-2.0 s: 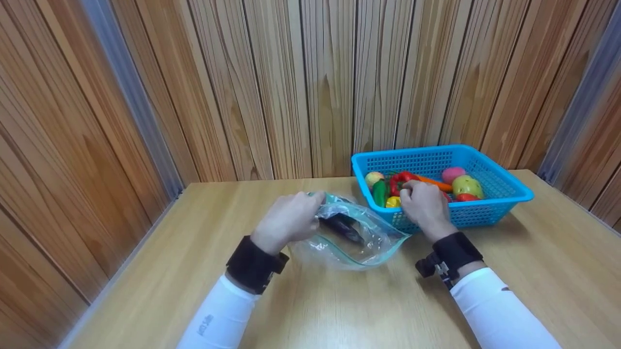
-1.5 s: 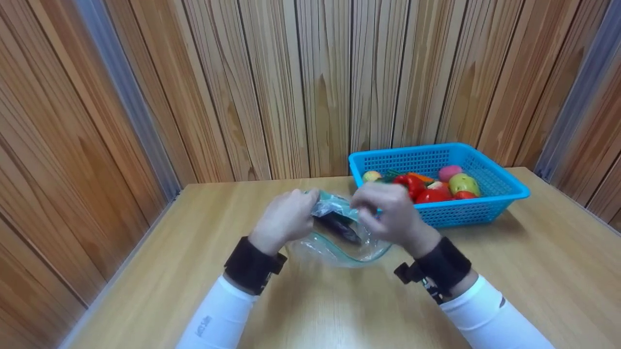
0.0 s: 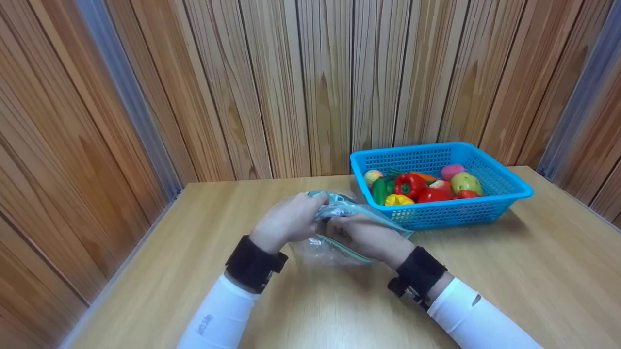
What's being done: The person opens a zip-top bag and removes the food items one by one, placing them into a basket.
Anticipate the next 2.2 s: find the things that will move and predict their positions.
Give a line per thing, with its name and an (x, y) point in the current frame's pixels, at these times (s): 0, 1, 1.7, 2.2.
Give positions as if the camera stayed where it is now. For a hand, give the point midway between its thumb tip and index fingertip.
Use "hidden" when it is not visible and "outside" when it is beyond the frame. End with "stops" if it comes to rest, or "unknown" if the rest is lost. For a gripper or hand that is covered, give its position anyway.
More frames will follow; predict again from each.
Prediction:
left hand: (326, 215) (336, 206) (311, 197) unknown

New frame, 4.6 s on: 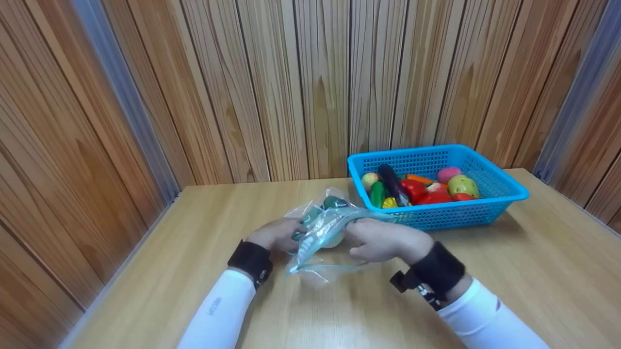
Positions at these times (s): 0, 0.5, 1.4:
white cauliflower: (328, 234) (336, 251) hidden

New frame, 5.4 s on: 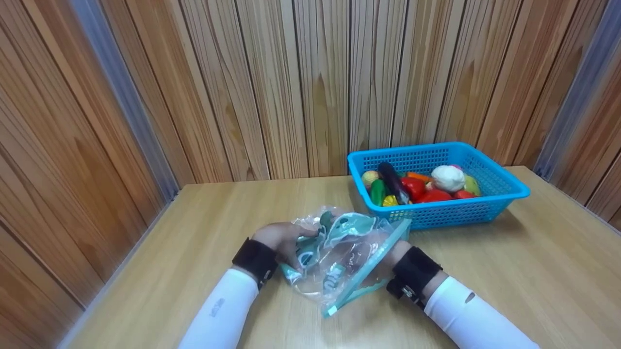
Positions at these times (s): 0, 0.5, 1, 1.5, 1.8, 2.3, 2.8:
clear zip-top bag: (340, 258) (339, 258) (327, 252) (301, 226) (291, 217) (296, 215) (291, 207)
dark green avocado: hidden (339, 242) (337, 248) (350, 218) (388, 176) (418, 179) (414, 186)
left hand: (315, 254) (315, 255) (305, 248) (279, 233) (262, 231) (309, 196) (304, 219)

